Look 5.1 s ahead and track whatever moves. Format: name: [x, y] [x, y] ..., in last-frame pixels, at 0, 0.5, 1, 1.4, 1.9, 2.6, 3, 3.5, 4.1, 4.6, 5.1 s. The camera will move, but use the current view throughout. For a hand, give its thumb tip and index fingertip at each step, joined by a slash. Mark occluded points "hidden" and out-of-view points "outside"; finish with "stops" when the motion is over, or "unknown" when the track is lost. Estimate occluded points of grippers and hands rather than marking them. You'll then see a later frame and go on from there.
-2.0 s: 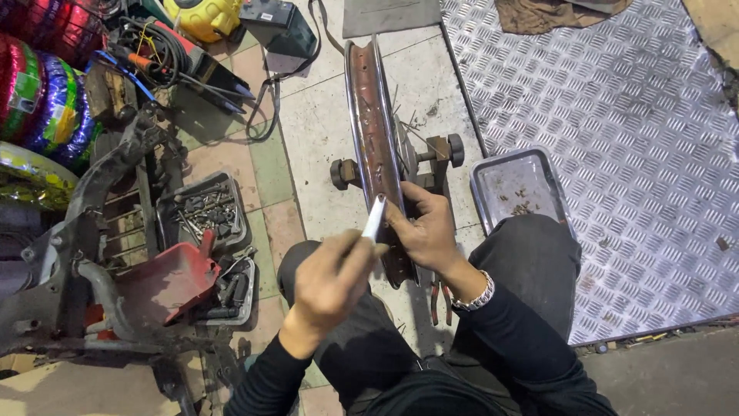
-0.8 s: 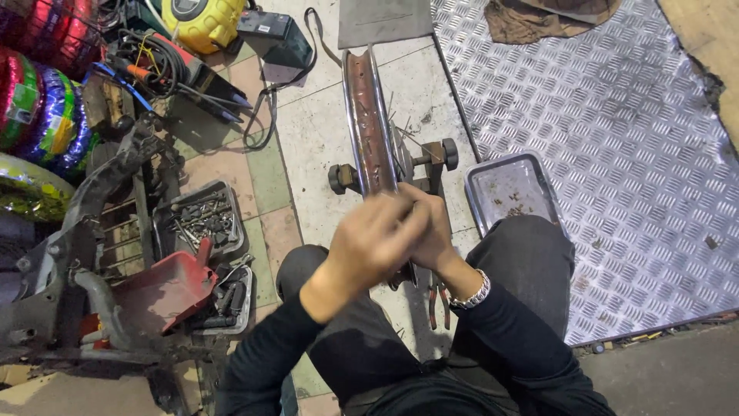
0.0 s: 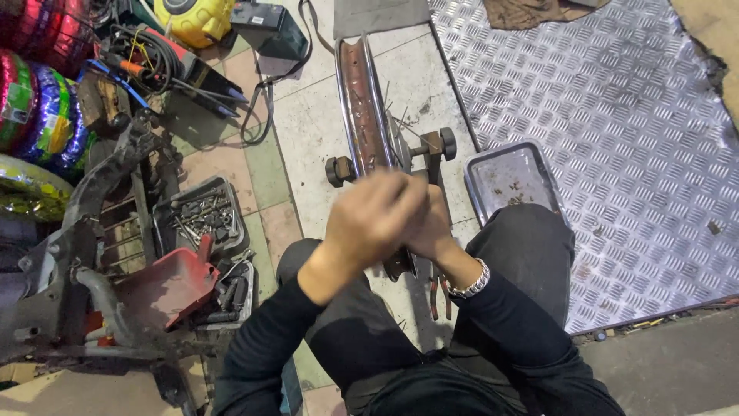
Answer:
rusty chrome wheel rim with hub: [371, 154] [375, 161] [374, 157] [375, 160] [373, 160] [375, 158] [375, 161] [386, 158] stops
left hand: [417, 188]/[422, 179] [362, 224]/[364, 213] [362, 178]/[376, 160] [375, 188]/[381, 175] [380, 193]/[373, 181] [378, 197]/[374, 181] [381, 195]/[372, 177] [370, 194]/[372, 179] [368, 198]/[377, 187] stops
right hand: [375, 208]/[377, 204] [377, 190]/[377, 192] [377, 191]/[378, 192] [378, 196]/[377, 198] [379, 201]/[376, 201] [376, 199]/[376, 199] [380, 202]/[377, 199] [379, 204]/[379, 202] stops

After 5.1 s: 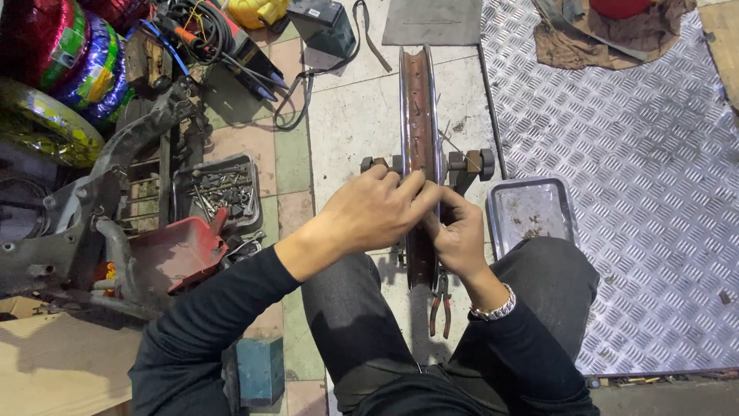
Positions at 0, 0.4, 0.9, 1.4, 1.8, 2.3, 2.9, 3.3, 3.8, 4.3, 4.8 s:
small silver spoke wrench: hidden hidden hidden hidden hidden hidden [387, 224] [400, 201] [404, 192] [427, 179] [430, 177]
rusty chrome wheel rim with hub: [420, 163] [420, 165] [416, 161] [415, 164] [404, 155] [404, 155] [411, 155] [417, 154] [412, 155] [410, 153] [406, 153]
left hand: [415, 198]/[423, 184] [423, 201]/[417, 186] [422, 200]/[420, 177] [427, 196]/[414, 190] [511, 292]/[512, 296] [497, 261]/[499, 266] [386, 210]/[386, 208] [392, 192]/[389, 190] [397, 181]/[392, 182] [434, 164]/[430, 168] [434, 164]/[436, 173]
right hand: [415, 206]/[416, 207] [418, 208]/[417, 208] [417, 205]/[415, 205] [420, 209]/[417, 205] [603, 167]/[575, 150] [695, 171]/[677, 163] [434, 227]/[425, 209] [434, 221]/[426, 202] stops

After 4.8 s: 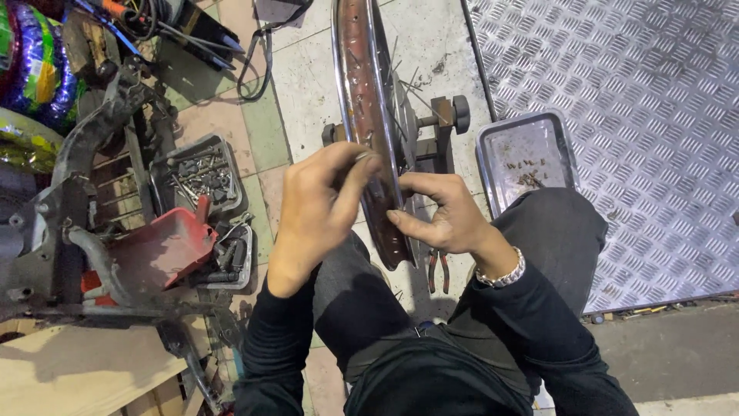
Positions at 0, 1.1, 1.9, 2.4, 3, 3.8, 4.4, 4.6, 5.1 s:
small silver spoke wrench: [372, 173] [342, 85] [338, 94] [361, 113] [360, 112] [403, 177] [373, 161] [408, 177] [403, 127]
rusty chrome wheel rim with hub: [368, 127] [377, 104] [385, 98] [386, 96] [385, 103] [377, 117] [385, 109] [385, 109] [376, 112]
left hand: [374, 158]/[380, 166] [320, 59]/[337, 59] [315, 85]/[327, 84] [366, 130]/[355, 122] [352, 125]/[355, 117] [385, 166]/[386, 162] [373, 170]/[371, 160] [385, 178]/[370, 146] [376, 151]/[374, 99]
right hand: [389, 213]/[386, 195] [373, 126]/[374, 98] [370, 104]/[370, 93] [372, 112]/[371, 98] [377, 118]/[374, 98] [373, 150]/[369, 134] [382, 170]/[399, 111] [443, 161]/[441, 159] [420, 131]/[429, 126]

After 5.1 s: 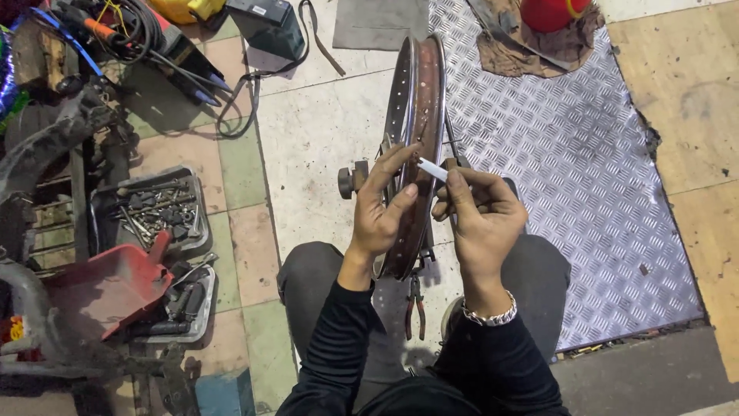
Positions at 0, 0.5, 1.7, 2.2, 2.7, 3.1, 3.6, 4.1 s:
small silver spoke wrench: [435, 171] [438, 173] [445, 171] [449, 155] [428, 146] [411, 140] [421, 149] [432, 211]
rusty chrome wheel rim with hub: [416, 156] [416, 156] [418, 161] [413, 165] [412, 168] [410, 168] [404, 175] [422, 181]
left hand: [417, 187]/[416, 146] [420, 188]/[419, 147] [417, 191]/[416, 154] [415, 197]/[418, 160] [416, 199]/[417, 165] [417, 192]/[408, 165] [417, 189]/[400, 147] [442, 186]/[423, 201]
right hand: [453, 175]/[457, 172] [454, 175]/[459, 174] [453, 176]/[451, 152] [471, 138]/[457, 136] [431, 121]/[425, 109] [408, 126]/[416, 111] [423, 122]/[424, 117] [453, 187]/[455, 178]

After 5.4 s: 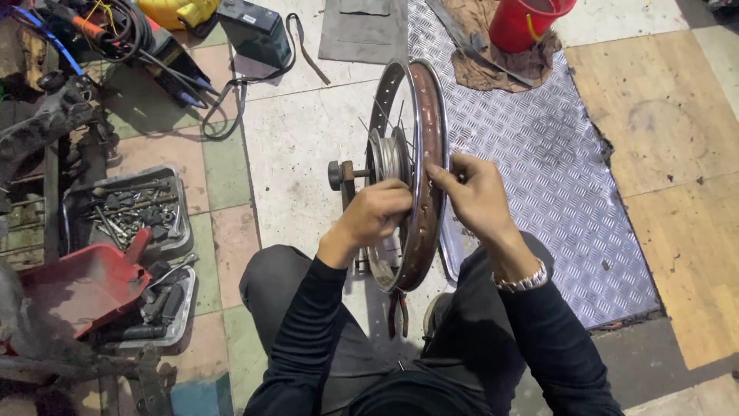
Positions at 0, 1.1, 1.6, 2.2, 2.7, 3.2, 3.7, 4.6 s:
small silver spoke wrench: hidden hidden [390, 194] [401, 182] [413, 186] [406, 188] [399, 198] hidden
rusty chrome wheel rim with hub: [410, 173] [438, 262] [408, 182] [425, 160] [421, 171] [413, 170] [419, 173] [414, 177]
left hand: [404, 200]/[419, 208] [456, 209]/[472, 195] [389, 186]/[386, 172] [398, 174]/[386, 167] [414, 178]/[405, 167] [404, 168]/[404, 167] [394, 197]/[390, 190] [432, 175]/[434, 167]
right hand: [423, 169]/[444, 190] [475, 176]/[470, 127] [418, 237]/[421, 201] [433, 207]/[419, 197] [433, 206]/[424, 202] [420, 206]/[411, 208] [420, 202]/[411, 204] [415, 208]/[407, 217]

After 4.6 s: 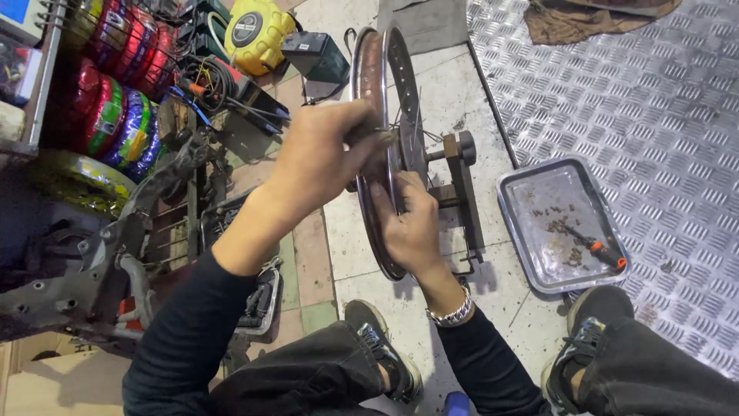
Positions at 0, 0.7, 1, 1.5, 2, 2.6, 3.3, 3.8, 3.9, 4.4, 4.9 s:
small silver spoke wrench: hidden hidden hidden [363, 157] [363, 193] [369, 157] [376, 200] [350, 164] [346, 176] [383, 203] [359, 165]
left hand: [376, 143]/[373, 133] [401, 144]/[412, 143] [421, 185]/[430, 179] [367, 123]/[364, 123] [349, 218]/[356, 205] [380, 120]/[372, 117] [383, 227]/[396, 217] [347, 133]/[338, 135] [329, 167]/[331, 158] [398, 222]/[412, 214] [361, 118]/[350, 128]
right hand: [374, 184]/[372, 195] [372, 183]/[366, 190] [378, 195]/[372, 206] [372, 187]/[374, 191] [378, 182]/[371, 191] [373, 190]/[371, 184] [372, 186]/[368, 194] [371, 185]/[367, 198] [372, 186]/[368, 197] [367, 199]/[369, 203] [370, 192]/[368, 190]

